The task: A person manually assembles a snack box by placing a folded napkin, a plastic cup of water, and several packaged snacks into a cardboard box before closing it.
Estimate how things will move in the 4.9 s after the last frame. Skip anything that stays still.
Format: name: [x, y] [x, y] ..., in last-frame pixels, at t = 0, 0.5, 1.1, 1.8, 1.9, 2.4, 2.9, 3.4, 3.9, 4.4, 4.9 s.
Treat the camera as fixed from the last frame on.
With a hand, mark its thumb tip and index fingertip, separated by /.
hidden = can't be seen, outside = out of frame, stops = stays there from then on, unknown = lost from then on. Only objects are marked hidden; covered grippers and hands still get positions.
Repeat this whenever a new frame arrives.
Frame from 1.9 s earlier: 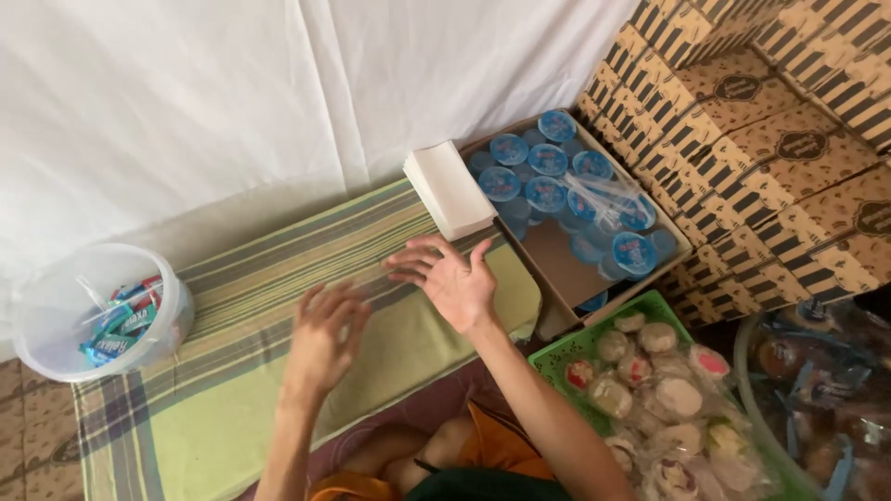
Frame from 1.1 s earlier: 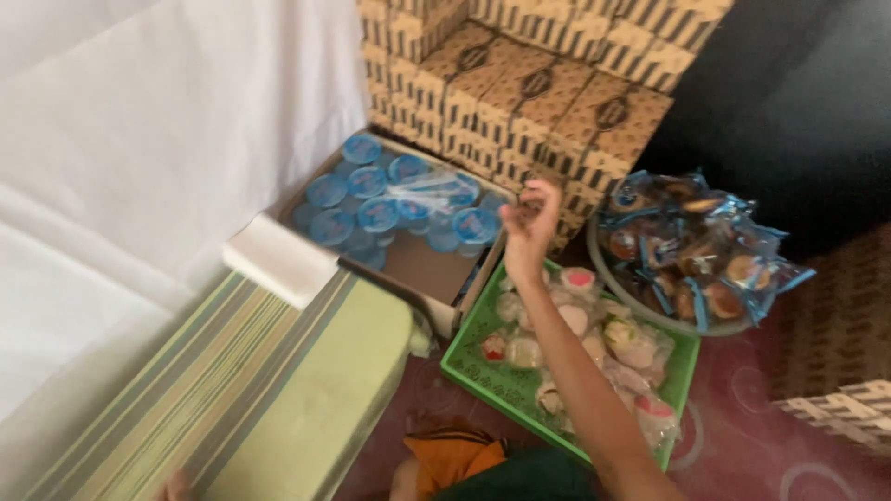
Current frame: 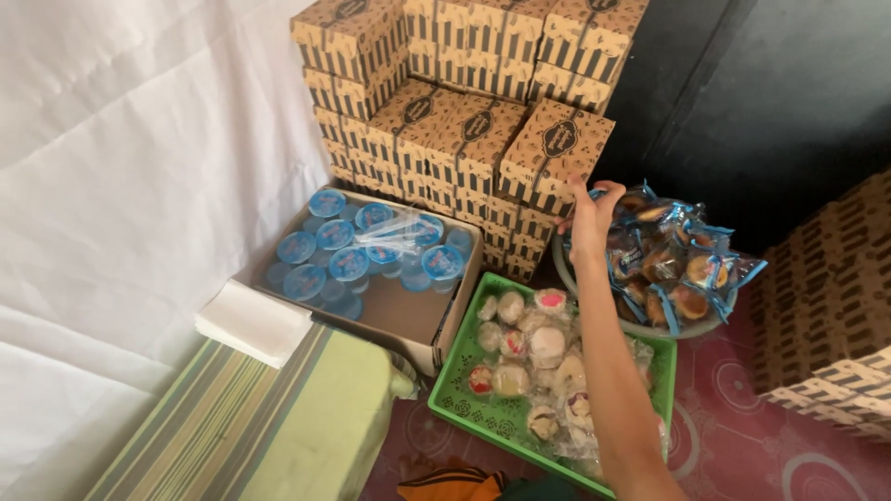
patterned cardboard snack box: [554, 154] [409, 233] [198, 480] [138, 498] [140, 498] outside outside outside outside [141, 500] outside
right hand: [574, 174]/[612, 185] [451, 279]/[462, 248] [256, 430]/[247, 419] [222, 477]/[178, 409] [223, 491]/[167, 417] outside/[177, 409] [218, 496]/[179, 415] outside/[168, 423] [200, 476]/[179, 427] [208, 489]/[181, 438] [212, 481]/[191, 439]

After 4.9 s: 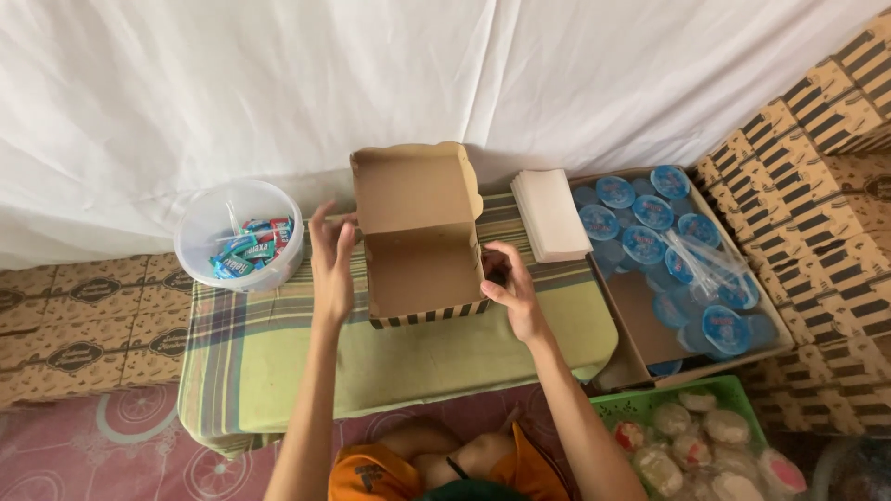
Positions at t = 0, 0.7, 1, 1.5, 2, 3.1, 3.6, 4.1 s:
white paper napkin: [553, 213] [553, 213] [553, 213] [557, 215] [559, 223] [458, 302] [463, 317] [479, 298]
left hand: [348, 222]/[335, 200] [377, 266]/[360, 234] [378, 265]/[364, 237] [377, 265]/[366, 241] [361, 270]/[337, 237] [463, 316]/[462, 322] [482, 334]/[463, 341] [437, 314]/[429, 301]
right hand: [478, 286]/[483, 249] [481, 277]/[482, 255] [528, 281]/[530, 277] [521, 285]/[536, 255] [543, 274]/[553, 257] [500, 336]/[516, 326] [481, 335]/[489, 311] [514, 323]/[521, 310]

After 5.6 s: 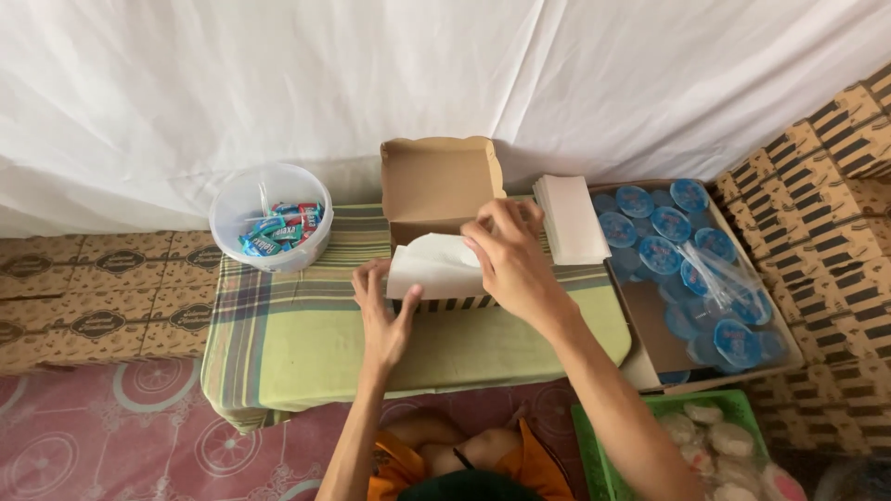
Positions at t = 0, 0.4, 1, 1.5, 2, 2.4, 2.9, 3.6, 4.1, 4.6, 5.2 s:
left hand: [422, 282]/[401, 267] [402, 274]/[396, 272] [414, 279]/[410, 288] [393, 279]/[402, 278] [403, 274]/[404, 279] [402, 274]/[405, 280] [401, 273]/[404, 281] [397, 276]/[404, 284] stops
right hand: [467, 236]/[467, 241] [445, 220]/[443, 231] [442, 219]/[433, 229] [431, 270]/[426, 268] [413, 300]/[443, 305] [414, 271]/[428, 259] [390, 249]/[411, 252] [392, 241]/[412, 246] [386, 244]/[404, 245] [399, 240]/[409, 242] [397, 236]/[404, 239]

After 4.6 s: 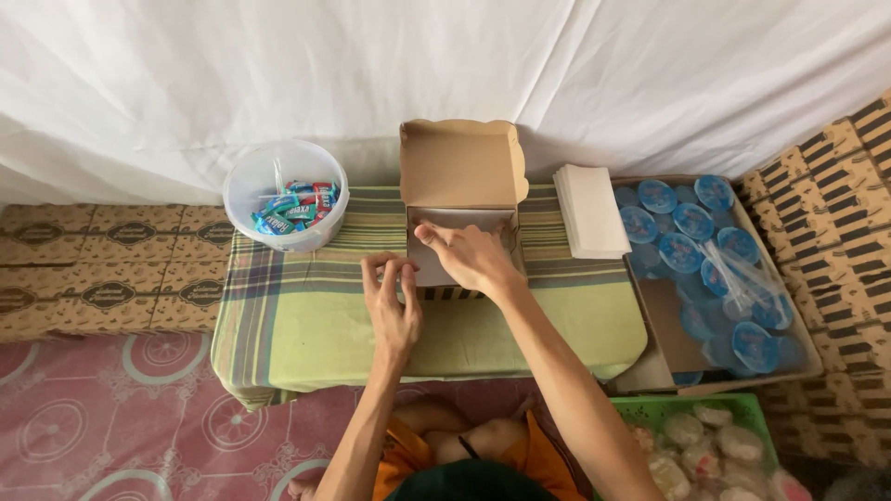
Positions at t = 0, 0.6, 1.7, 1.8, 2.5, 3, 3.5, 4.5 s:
patterned cardboard snack box: [462, 213] [462, 213] [470, 216] [476, 213] [482, 219] [472, 219] stops
left hand: [406, 268]/[418, 274] [408, 265]/[416, 274] [427, 287]/[416, 223] [423, 293]/[420, 224] [430, 298]/[432, 245] [432, 273]/[428, 245] stops
right hand: [418, 226]/[425, 228] [415, 222]/[420, 225] [528, 259]/[535, 233] [531, 264]/[538, 237] [542, 281]/[538, 249] [551, 265]/[545, 263] [653, 255]/[657, 251] [655, 291]/[662, 237]

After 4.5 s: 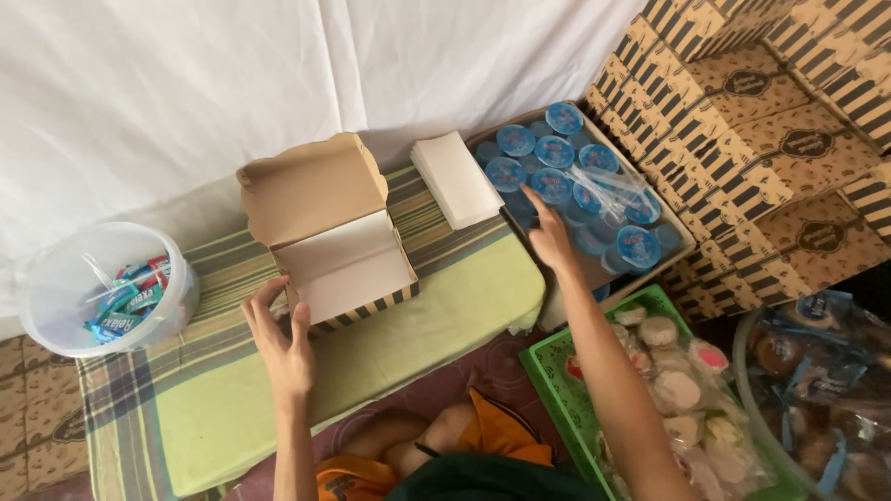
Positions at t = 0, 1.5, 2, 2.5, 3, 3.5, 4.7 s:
water cup with blue lid: [525, 212] [547, 217] [468, 274] [461, 293] [447, 307] [440, 330] [427, 330]
right hand: [534, 234]/[521, 183] [573, 228]/[571, 226] [461, 325]/[434, 249] [429, 336]/[442, 266] [420, 334]/[436, 279] [417, 336]/[419, 309] [404, 334]/[401, 304]

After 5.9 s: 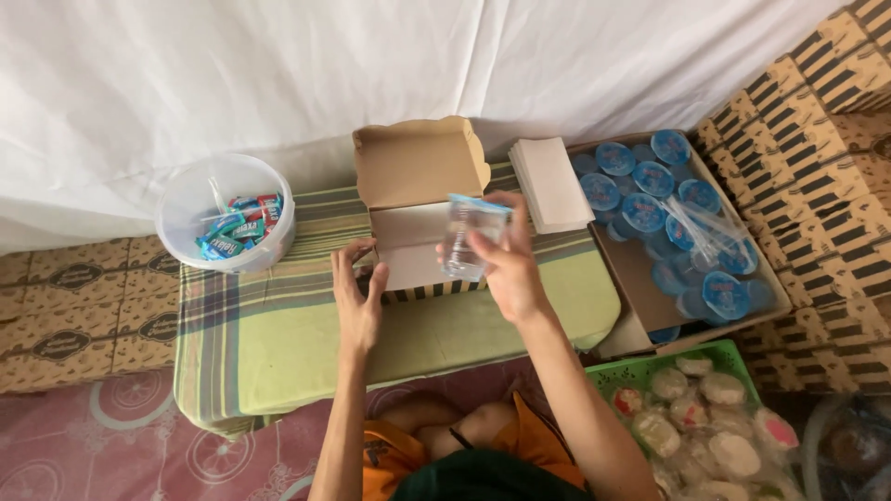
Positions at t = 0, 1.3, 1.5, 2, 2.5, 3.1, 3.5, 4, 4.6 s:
water cup with blue lid: [472, 237] [397, 255] stops
clear wrapped straw: hidden hidden hidden hidden hidden [701, 222] [693, 224] [693, 234] [710, 265]
right hand: [470, 233]/[488, 200] [410, 238]/[409, 227] [419, 238]/[415, 222] [590, 219]/[602, 203] [749, 270]/[743, 245] [716, 256]/[727, 223] [722, 259]/[720, 222] [722, 268]/[719, 239] [736, 266]/[748, 257]

